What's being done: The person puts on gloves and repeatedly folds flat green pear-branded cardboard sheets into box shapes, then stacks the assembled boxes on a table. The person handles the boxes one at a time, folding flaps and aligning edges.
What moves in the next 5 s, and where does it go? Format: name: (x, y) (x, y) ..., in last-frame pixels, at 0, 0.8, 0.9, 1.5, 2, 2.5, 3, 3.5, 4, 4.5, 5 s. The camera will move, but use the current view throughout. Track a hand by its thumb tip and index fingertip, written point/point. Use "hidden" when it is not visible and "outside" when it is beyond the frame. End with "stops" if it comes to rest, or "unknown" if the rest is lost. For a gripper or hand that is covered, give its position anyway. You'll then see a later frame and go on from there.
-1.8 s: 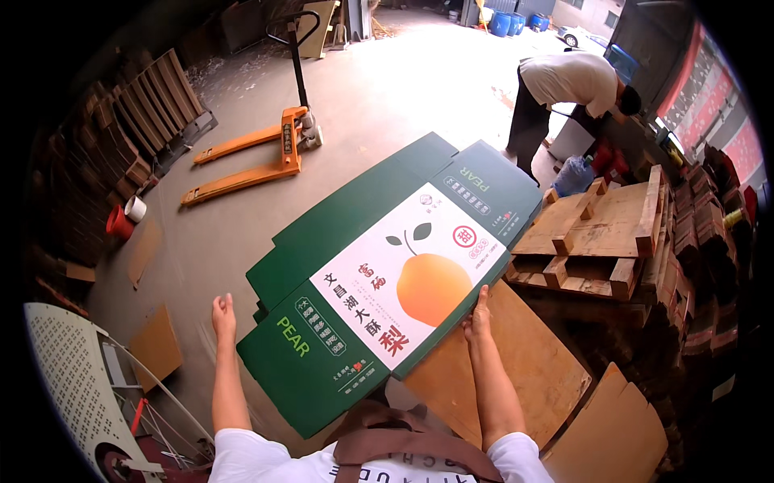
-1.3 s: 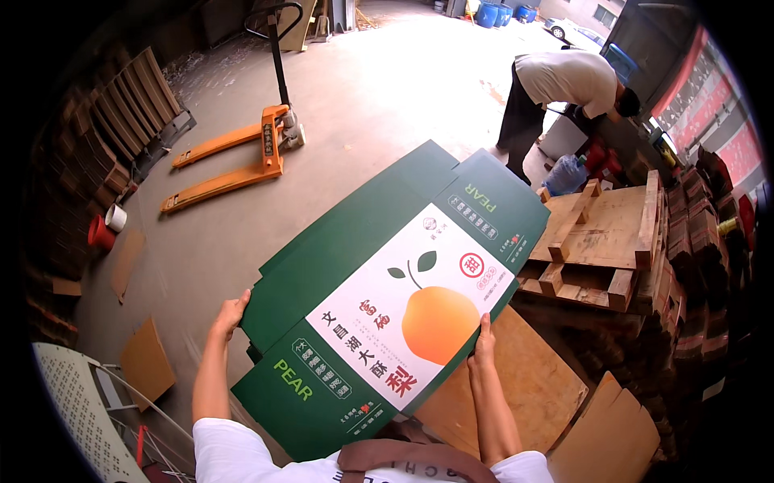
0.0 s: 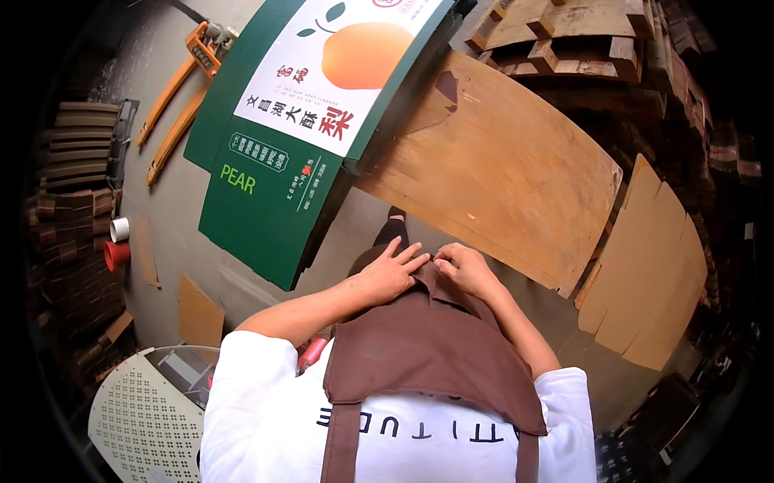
left hand: (408, 286)/(408, 281) (466, 247)/(471, 250) (469, 230)/(478, 234) (471, 187)/(476, 191) (506, 228)/(502, 226) (512, 256)/(510, 251) (500, 281)/(503, 276) (535, 294)/(536, 291) (535, 248)/(545, 235) (519, 177)/(514, 173) (511, 239)/(514, 233)
right hand: (439, 262)/(439, 261) (487, 291)/(484, 286) (502, 283)/(490, 272) (522, 244)/(520, 238) (505, 240)/(503, 233) (509, 258)/(505, 257) (545, 252)/(530, 242) (530, 258)/(524, 248) (562, 233)/(550, 217) (570, 234)/(544, 212) (575, 242)/(553, 214)

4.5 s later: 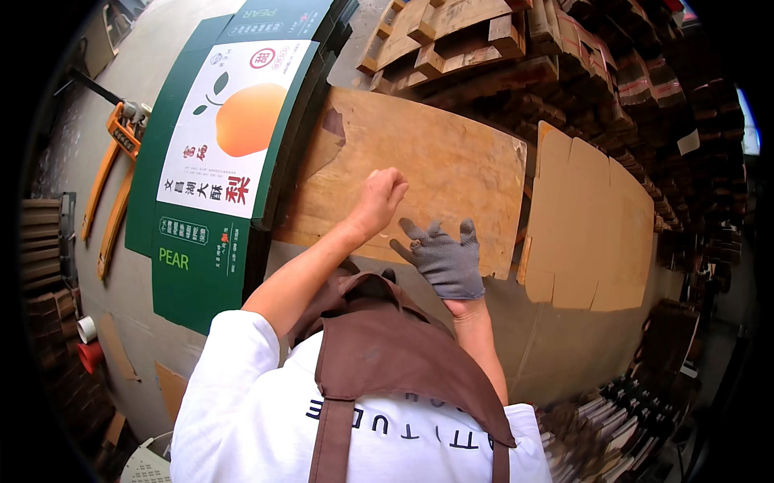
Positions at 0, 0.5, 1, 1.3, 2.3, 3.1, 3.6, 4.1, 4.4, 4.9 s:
left hand: (406, 187)/(401, 185) (418, 245)/(419, 238) (417, 226)/(415, 220) (434, 270)/(439, 260) (445, 294)/(446, 291) (463, 310)/(469, 307) (361, 337)/(358, 335) (164, 377)/(154, 378) (123, 354)/(120, 353) (92, 365)/(94, 370)
right hand: (466, 221)/(431, 211) (477, 227)/(446, 209) (480, 223)/(460, 202) (461, 225)/(443, 213) (504, 214)/(492, 196) (452, 249)/(460, 244) (292, 271)/(296, 242) (142, 328)/(132, 323) (118, 302)/(110, 304) (79, 348)/(86, 359)

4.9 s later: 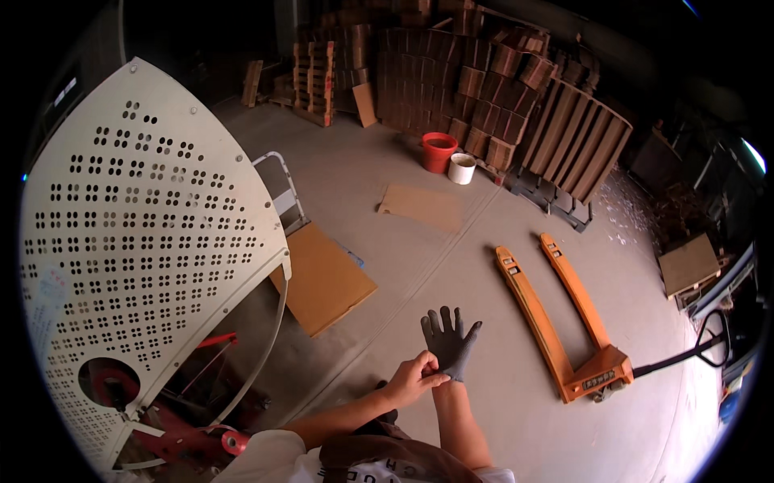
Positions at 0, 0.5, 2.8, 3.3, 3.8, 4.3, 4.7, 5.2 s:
gray metal plate with handle: hidden hidden (397, 137) (397, 137) (394, 138) (371, 143) (369, 135) (407, 144)
dark metal plate with handle: hidden hidden (428, 150) (428, 150) (429, 152) (424, 151) (414, 135) hidden
left hand: (441, 372)/(432, 367) (469, 225)/(473, 215) (367, 126)/(367, 128) (394, 135)/(392, 137) (400, 140)/(398, 143) (374, 145)/(372, 146) (374, 137)/(375, 142) (401, 143)/(408, 147)
right hand: (477, 323)/(454, 309) (470, 202)/(463, 200) (418, 124)/(418, 127) (430, 139)/(432, 142) (433, 151)/(436, 153) (426, 151)/(427, 154) (413, 133)/(418, 136) (354, 114)/(359, 115)

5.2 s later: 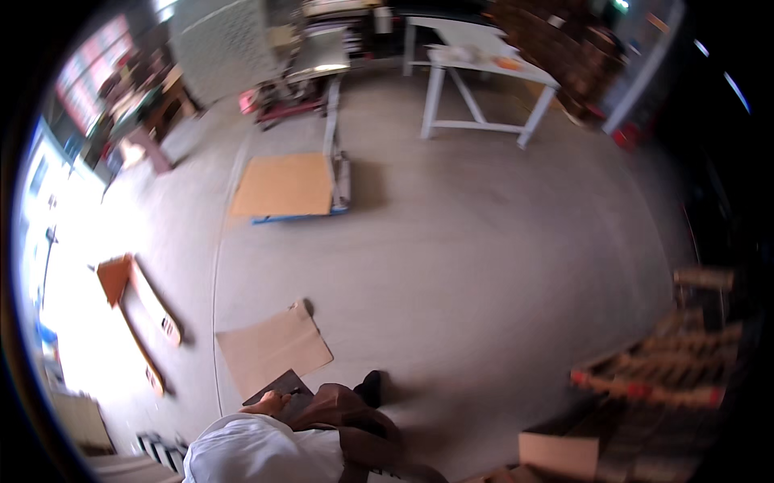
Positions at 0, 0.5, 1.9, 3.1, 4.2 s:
gray metal plate with handle: (283, 391) hidden (178, 285) (174, 153) (210, 91)
dark metal plate with handle: hidden hidden (228, 184) (232, 126) (257, 78)
left hand: (304, 398)/(295, 403) (283, 382)/(290, 393) (173, 281)/(183, 289) (171, 149)/(172, 156) (210, 86)/(209, 91)
right hand: (482, 411)/(476, 422) (413, 290)/(415, 306) (224, 174)/(226, 177) (229, 113)/(233, 122) (254, 70)/(259, 75)

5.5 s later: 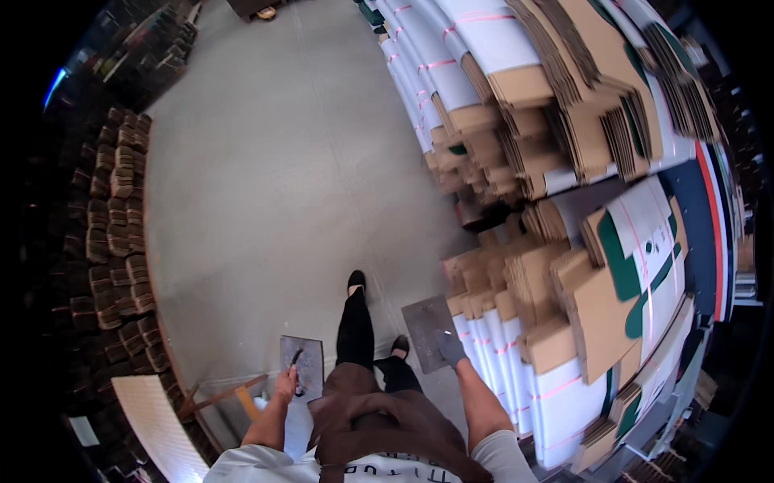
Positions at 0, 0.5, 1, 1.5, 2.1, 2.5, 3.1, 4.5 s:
gray metal plate with handle: (301, 366) (323, 269) (387, 224) (397, 228) stops
dark metal plate with handle: (432, 332) (423, 240) (432, 227) stops
left hand: (294, 364)/(298, 376) (323, 270)/(320, 283) (393, 222)/(390, 231) (392, 271)/(384, 265) (411, 460)/(410, 460) (447, 440)/(453, 437) outside outside
right hand: (434, 335)/(438, 339) (430, 237)/(429, 248) (444, 232)/(440, 238) (445, 295)/(442, 295) (442, 270)/(449, 270) (338, 322)/(343, 313) outside/(288, 480) outside

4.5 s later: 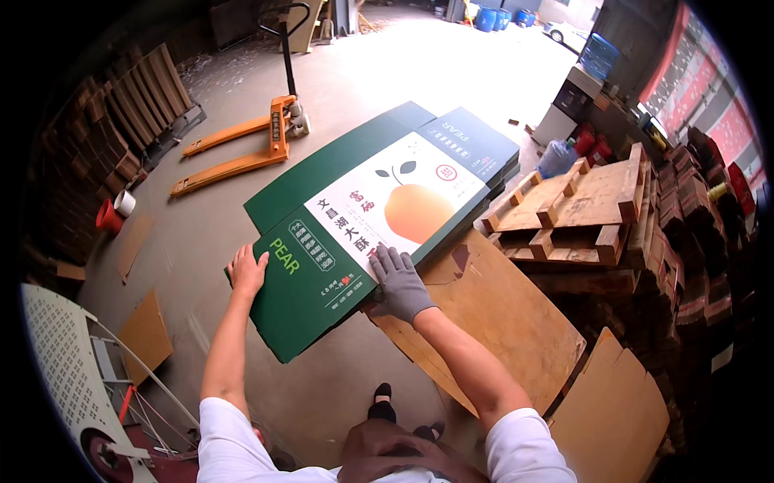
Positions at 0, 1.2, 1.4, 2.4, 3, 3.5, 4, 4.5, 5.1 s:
green pear-printed cardboard sheet: (375, 203) (388, 185) (418, 215) (483, 332) (461, 309) stops
green box blank with brown back: (608, 411) (608, 411) (608, 411) (608, 411) (569, 409) (577, 419) (606, 425) (594, 355) (526, 361)
left hand: (266, 255)/(250, 244) (268, 288)/(257, 277) (281, 301)/(273, 285) (417, 389)/(422, 359) (491, 444)/(493, 433) (510, 437)/(508, 431) (528, 448)/(514, 438) (549, 397)/(557, 399) (456, 432)/(454, 431)
right hand: (374, 311)/(376, 257) (425, 223)/(426, 230) (473, 264)/(472, 268) (508, 387)/(507, 391) outside outside outside (567, 432)/(571, 424) (544, 308)/(550, 299)

